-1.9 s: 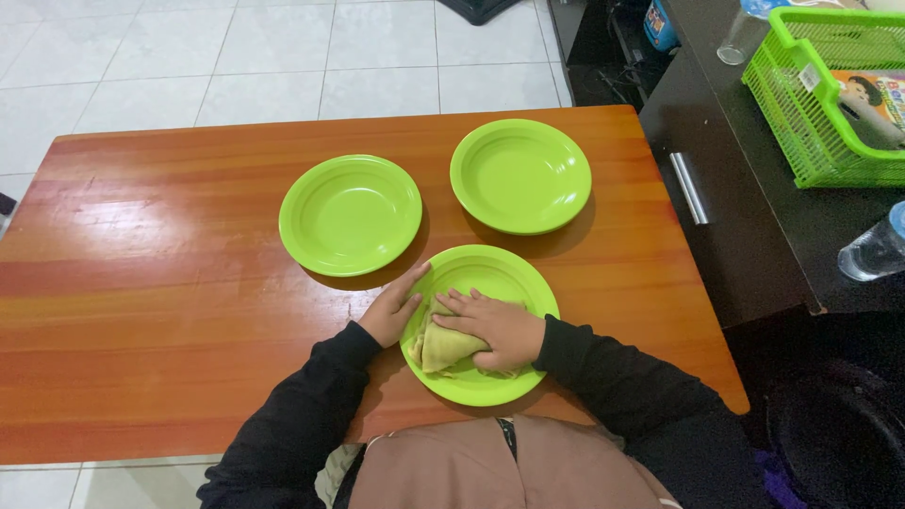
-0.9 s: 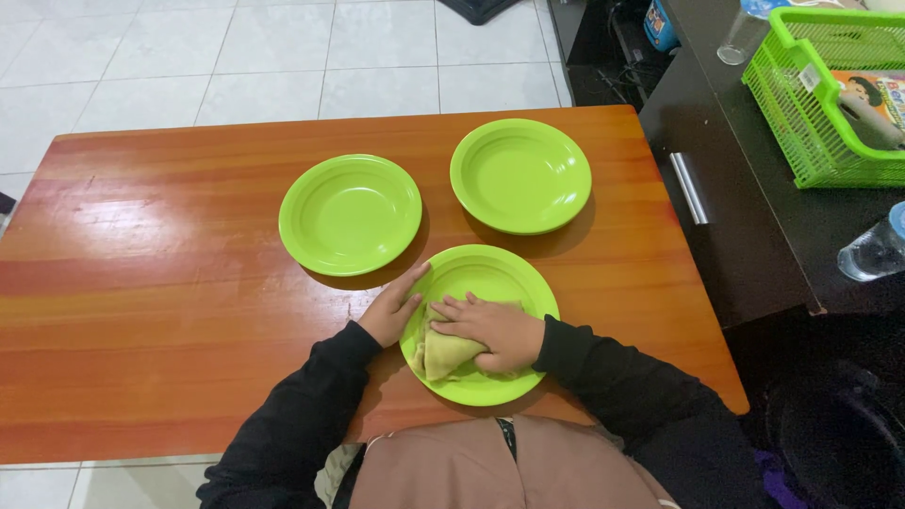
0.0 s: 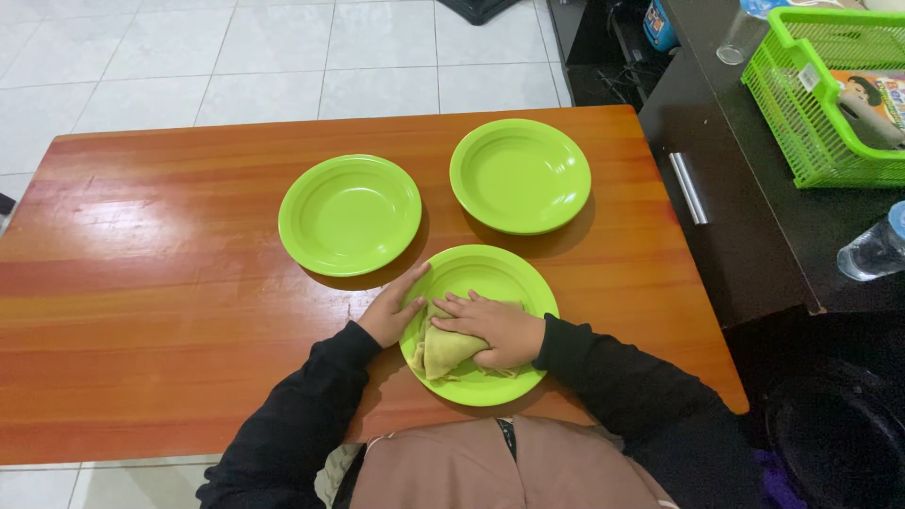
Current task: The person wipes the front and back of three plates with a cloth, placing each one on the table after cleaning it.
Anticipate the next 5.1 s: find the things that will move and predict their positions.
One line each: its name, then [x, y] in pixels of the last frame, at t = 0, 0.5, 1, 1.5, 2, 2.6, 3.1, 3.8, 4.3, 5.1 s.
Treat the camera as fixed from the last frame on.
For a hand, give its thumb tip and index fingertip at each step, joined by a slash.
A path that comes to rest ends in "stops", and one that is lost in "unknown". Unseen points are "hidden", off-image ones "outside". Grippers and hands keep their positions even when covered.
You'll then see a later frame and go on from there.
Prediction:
right hand: [484, 359]/[430, 321] [483, 358]/[430, 321] [479, 342]/[439, 296] stops

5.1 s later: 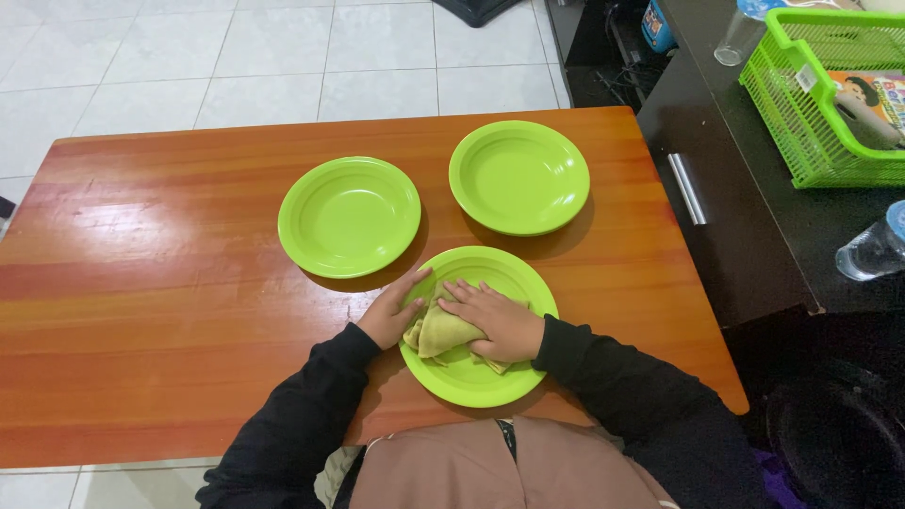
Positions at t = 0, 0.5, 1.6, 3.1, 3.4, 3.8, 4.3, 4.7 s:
yellow cloth: [452, 332] [453, 331] [454, 343] [478, 351] [446, 348] [449, 308] [451, 299] [450, 343]
right hand: [474, 347]/[439, 301] [475, 346]/[439, 301] [478, 351]/[433, 312] [517, 371]/[511, 330] [466, 369]/[432, 326] [461, 331]/[449, 272] [476, 318]/[456, 266] [478, 350]/[428, 322]

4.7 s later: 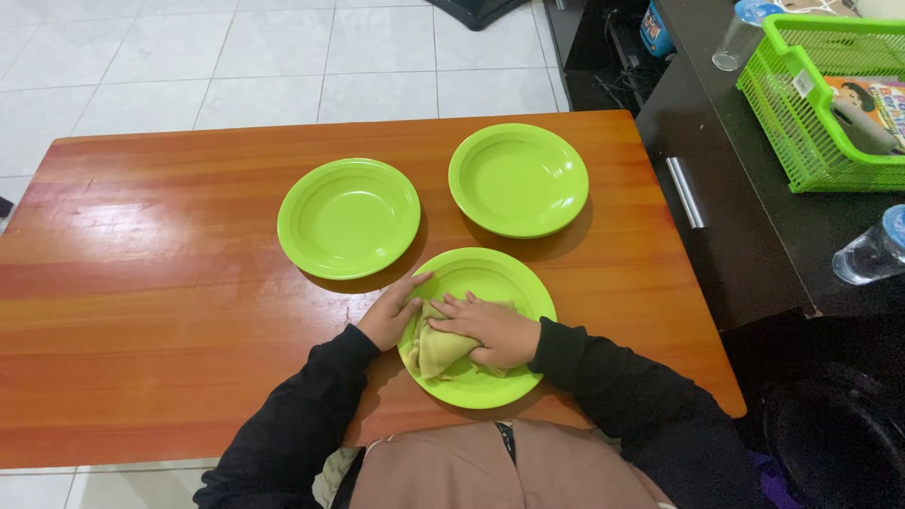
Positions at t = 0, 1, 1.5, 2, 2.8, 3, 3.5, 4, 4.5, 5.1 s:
yellow cloth: [450, 345] [449, 326] [449, 326] [449, 326] [448, 327] [449, 327] [448, 327] [450, 339] [453, 352] [456, 337]
left hand: [419, 303]/[429, 273] [422, 304]/[431, 273] [423, 304]/[431, 274] [423, 305]/[431, 273] [422, 305]/[430, 274] [422, 305]/[431, 273] [422, 305]/[430, 274] [421, 305]/[429, 274] [422, 306]/[422, 272] [463, 436]/[499, 414]
right hand: [477, 352]/[428, 324] [471, 342]/[440, 296] [470, 343]/[440, 296] [469, 344]/[440, 297] [470, 344]/[439, 297] [469, 344]/[440, 297] [470, 344]/[439, 297] [472, 349]/[434, 307] [480, 364]/[428, 335] [462, 367]/[428, 329]

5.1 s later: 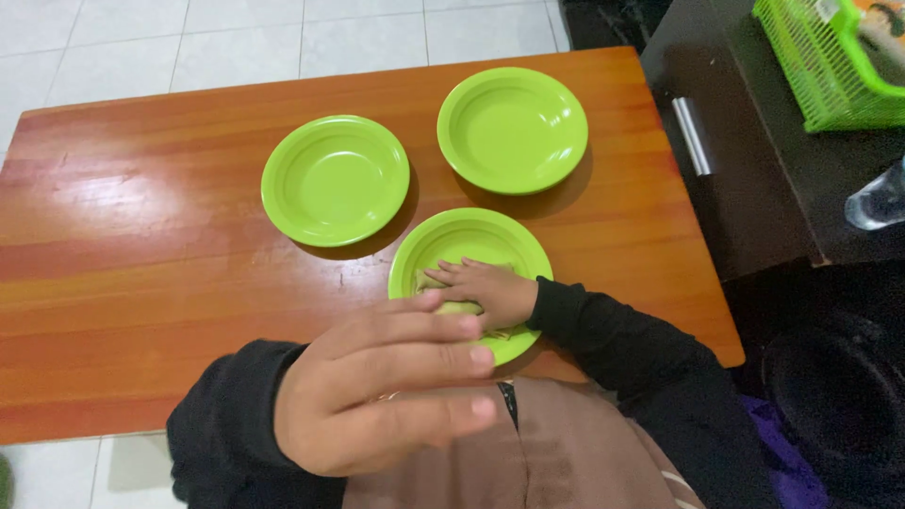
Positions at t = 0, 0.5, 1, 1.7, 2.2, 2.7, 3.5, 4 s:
yellow cloth: [452, 301] [443, 312] [444, 314] [445, 314] [451, 319] [454, 250] [451, 261] [490, 297]
left hand: [447, 411]/[482, 390] outside outside outside [440, 289]/[444, 268] [426, 276]/[418, 249] [411, 264]/[411, 234] [410, 265]/[410, 233]
right hand: [459, 332]/[423, 294] [469, 332]/[420, 298] [469, 334]/[420, 297] [473, 331]/[423, 295] [475, 334]/[427, 294] [475, 282]/[456, 226] [482, 282]/[449, 232] [525, 324]/[518, 275]

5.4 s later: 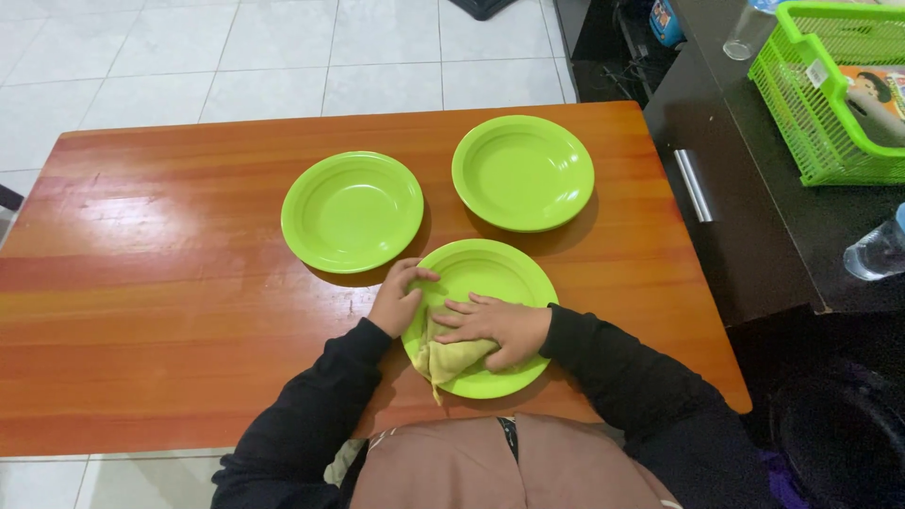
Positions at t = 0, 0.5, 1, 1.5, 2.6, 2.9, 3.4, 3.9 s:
yellow cloth: [457, 353] [461, 292] [465, 278] [456, 324] stops
right hand: [493, 366]/[434, 345] [488, 315]/[463, 271] [479, 306]/[483, 247] [486, 339]/[443, 301] stops

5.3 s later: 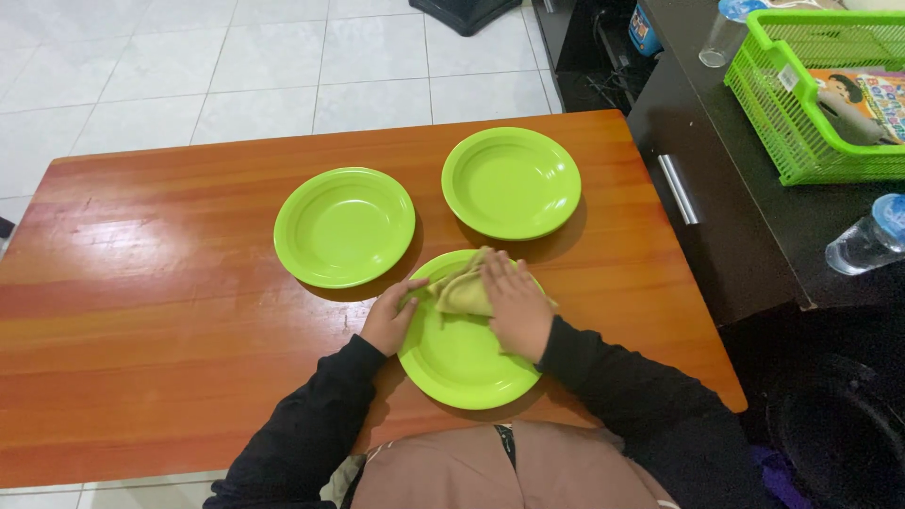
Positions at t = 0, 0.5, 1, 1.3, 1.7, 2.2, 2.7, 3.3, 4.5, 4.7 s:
yellow cloth: [470, 291] [475, 367] [448, 297] [443, 319] [447, 309] [449, 361] [447, 317] stops
right hand: [490, 324]/[480, 264] [511, 390]/[507, 347] [470, 330]/[456, 276] [463, 344]/[443, 291] [474, 343]/[447, 288] [480, 370]/[427, 344] [474, 337]/[451, 284] stops

